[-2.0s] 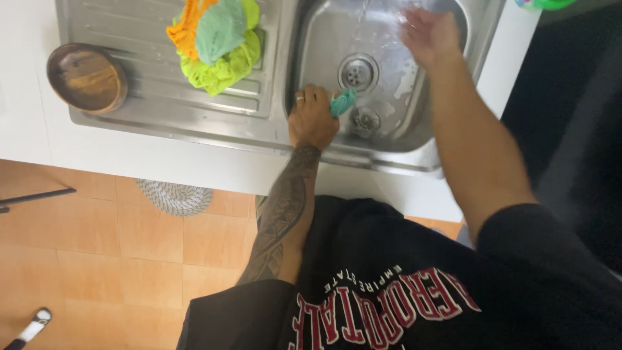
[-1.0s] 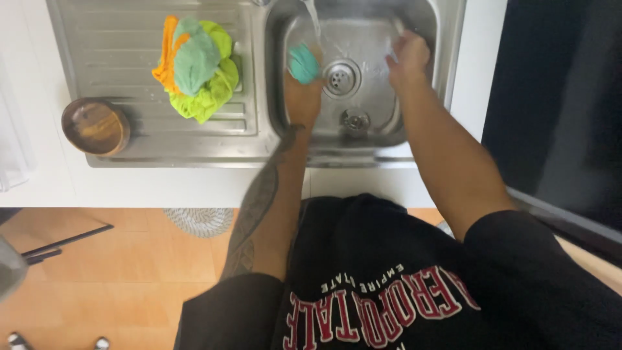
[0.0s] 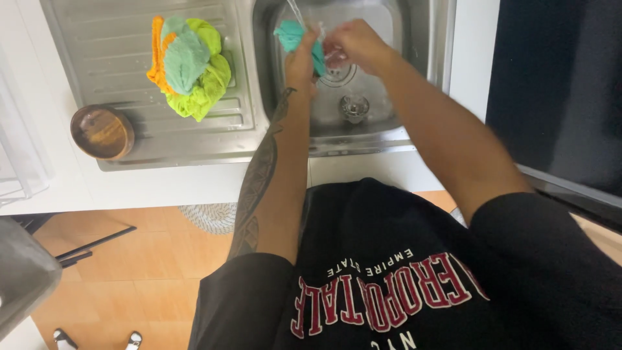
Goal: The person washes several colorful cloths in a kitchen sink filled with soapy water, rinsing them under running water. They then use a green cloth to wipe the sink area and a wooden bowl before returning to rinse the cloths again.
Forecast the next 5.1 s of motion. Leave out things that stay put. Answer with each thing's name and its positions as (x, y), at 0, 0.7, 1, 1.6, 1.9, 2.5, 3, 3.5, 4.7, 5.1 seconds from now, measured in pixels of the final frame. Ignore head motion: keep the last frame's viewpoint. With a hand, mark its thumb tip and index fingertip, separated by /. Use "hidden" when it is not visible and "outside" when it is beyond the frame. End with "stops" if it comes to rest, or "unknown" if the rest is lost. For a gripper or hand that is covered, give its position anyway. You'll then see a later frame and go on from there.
teal and tan rag bundle: (296, 41) (309, 42) (297, 32) (276, 34) (281, 29) (310, 53) (290, 60) (289, 57) (290, 74) (293, 76)
metal sink strainer: (354, 108) (354, 108) (345, 111) (308, 23) (313, 56) (377, 54) (382, 39) (388, 22) (388, 22) (372, 16)
left hand: (315, 29)/(318, 34) (319, 29)/(316, 36) (301, 17)/(302, 19) (295, 33)/(283, 33) (298, 27)/(287, 27) (323, 53)/(318, 50) (303, 56)/(301, 57) (300, 65)/(292, 59) (304, 82)/(275, 70) (304, 83)/(278, 63)
right hand: (330, 44)/(332, 54) (363, 110)/(376, 111) (346, 109)/(351, 107) (307, 33)/(313, 24) (314, 53)/(317, 50) (380, 50)/(384, 40) (369, 29)/(371, 15) (312, 79)/(307, 89) (310, 44)/(307, 51) (384, 41)/(379, 22)

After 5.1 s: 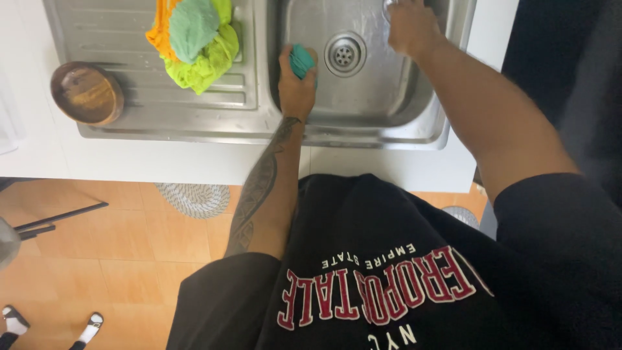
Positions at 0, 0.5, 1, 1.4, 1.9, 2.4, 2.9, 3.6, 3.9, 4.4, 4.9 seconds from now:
teal and tan rag bundle: (302, 61) (305, 57) (308, 55) (309, 29) (327, 94) (322, 85) (323, 85) (329, 75) (328, 83) (351, 86) (351, 86)
metal sink strainer: (392, 9) (400, 22) (338, 31) (333, 28) (345, 54) (343, 53) (343, 50) hidden hidden hidden hidden
mint green cloth: (193, 27) (193, 27) (193, 27) (193, 27) (193, 27) (193, 27) (193, 27) (193, 27) (193, 27) (250, 31) (344, 39)
neon yellow cloth: (207, 64) (207, 64) (207, 64) (207, 64) (207, 64) (207, 64) (207, 64) (207, 64) (207, 64) (280, 64) (372, 62)
orange cloth: (160, 29) (160, 29) (160, 29) (160, 29) (160, 29) (160, 29) (160, 29) (160, 29) (160, 29) (241, 46) (329, 64)
left hand: (313, 71)/(289, 46) (316, 68)/(293, 44) (317, 61)/(295, 41) (313, 37)/(297, 16) (330, 82)/(318, 75) (323, 80)/(313, 69) (326, 80)/(315, 69) (317, 78)/(309, 53) (250, 39)/outside (272, 46)/(263, 28) (335, 9)/outside
right hand: (396, 38)/(392, 18) (399, 43)/(401, 20) (344, 43)/(342, 22) (331, 30)/(333, 25) (347, 58)/(350, 54) (346, 70)/(341, 51) (343, 68)/(341, 54) (328, 37)/(329, 39) (306, 23)/(301, 29) (294, 11)/(267, 25) outside/(332, 1)

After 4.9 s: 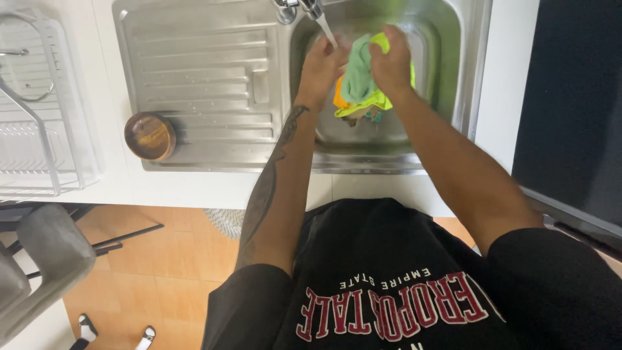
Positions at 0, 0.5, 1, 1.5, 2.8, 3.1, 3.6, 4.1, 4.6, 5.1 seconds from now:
mint green cloth: (359, 70) (372, 45) (372, 45) (350, 65) (361, 48) (368, 41) (343, 62) (365, 81) (364, 87) (360, 121)
neon yellow cloth: (384, 89) (398, 65) stops
orange cloth: (340, 95) (339, 91) (337, 86) (334, 76) (334, 76) (360, 75) (414, 60) stops
left hand: (347, 46)/(338, 35) (334, 15)/(346, 14) (335, 61)/(341, 56) (347, 96)/(346, 81) (343, 35)/(354, 32) (329, 53)/(334, 51) (324, 34)/(332, 29) (369, 60)/(358, 39) (370, 104)/(367, 102) (376, 122)/(371, 121)
right hand: (360, 31)/(345, 39) (354, 36)/(346, 25) (326, 51)/(326, 59) (367, 74)/(366, 50) (375, 26)/(363, 35) (363, 25)/(370, 24) (354, 42)/(350, 44) (374, 59)/(366, 66) (365, 72)/(358, 68) (370, 117)/(367, 96)

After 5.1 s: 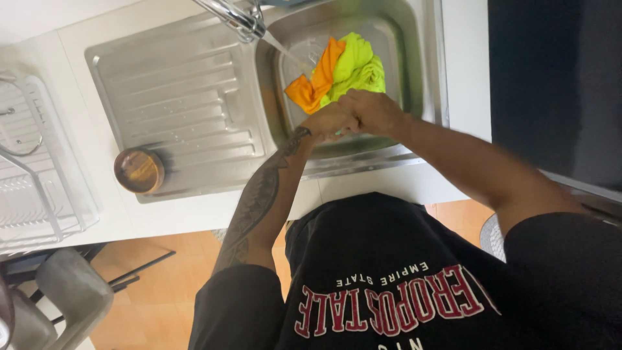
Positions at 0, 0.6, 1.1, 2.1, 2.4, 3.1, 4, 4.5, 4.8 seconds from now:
mint green cloth: (341, 128) (352, 112) (333, 126) (354, 115) (346, 114) (332, 132) (363, 159) (379, 147) (378, 145)
left hand: (357, 127)/(353, 127) (347, 114)/(345, 104) (349, 127)/(343, 126) (353, 121)/(342, 113) (342, 126)/(333, 102) (315, 118)/(321, 110) (300, 169)/(296, 152) (360, 152)/(358, 129) (360, 151)/(355, 129)
right hand: (348, 123)/(342, 104) (358, 124)/(359, 120) (339, 125)/(326, 100) (350, 131)/(357, 128) (342, 132)/(343, 116) (339, 120)/(336, 108) (408, 159)/(418, 140) (360, 150)/(361, 125) (361, 149)/(363, 124)

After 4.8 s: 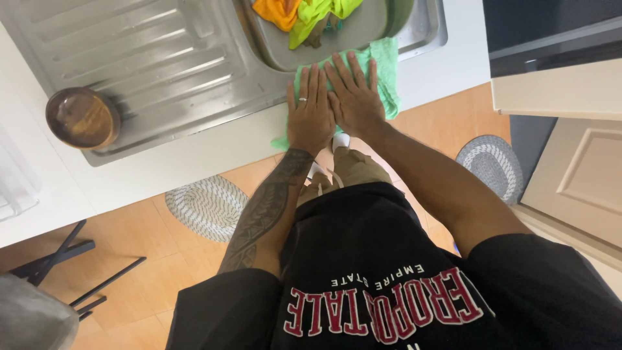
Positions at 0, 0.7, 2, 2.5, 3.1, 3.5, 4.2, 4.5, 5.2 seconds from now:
mint green cloth: (348, 87) (442, 30) outside (360, 95) (201, 134) (175, 122) (65, 37) outside (176, 82)
left hand: (329, 96)/(321, 70) (432, 47)/(425, 15) outside (337, 118)/(316, 88) (194, 157)/(159, 141) (169, 162)/(144, 145) (74, 62)/(37, 55) (70, 11)/outside (166, 114)/(133, 91)
right hand: (330, 94)/(329, 64) (431, 40)/(438, 3) unknown

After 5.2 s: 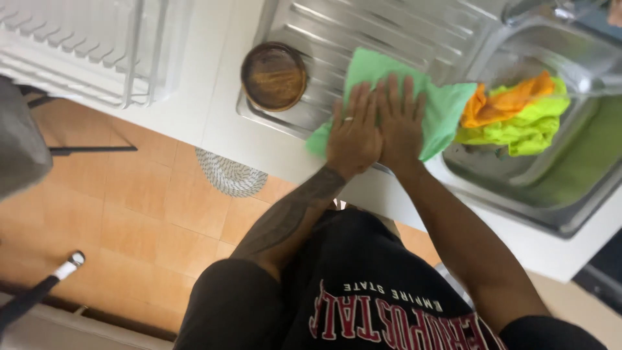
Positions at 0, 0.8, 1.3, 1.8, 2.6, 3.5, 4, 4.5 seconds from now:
mint green cloth: (398, 107) outside (309, 71) (349, 93) (406, 123) (466, 167) hidden hidden
wooden bowl: (274, 77) (274, 77) (248, 72) (251, 74) (299, 81) (358, 109) (353, 109) (355, 97)
left hand: (375, 127)/(368, 91) (314, 61)/(274, 2) (255, 87)/(214, 21) (243, 73)/(178, 11) (332, 95)/(294, 29) (427, 140)/(436, 81) (435, 142)/(445, 84) (428, 133)/(436, 76)
right hand: (368, 116)/(379, 80) outside (271, 90)/(261, 57) unknown

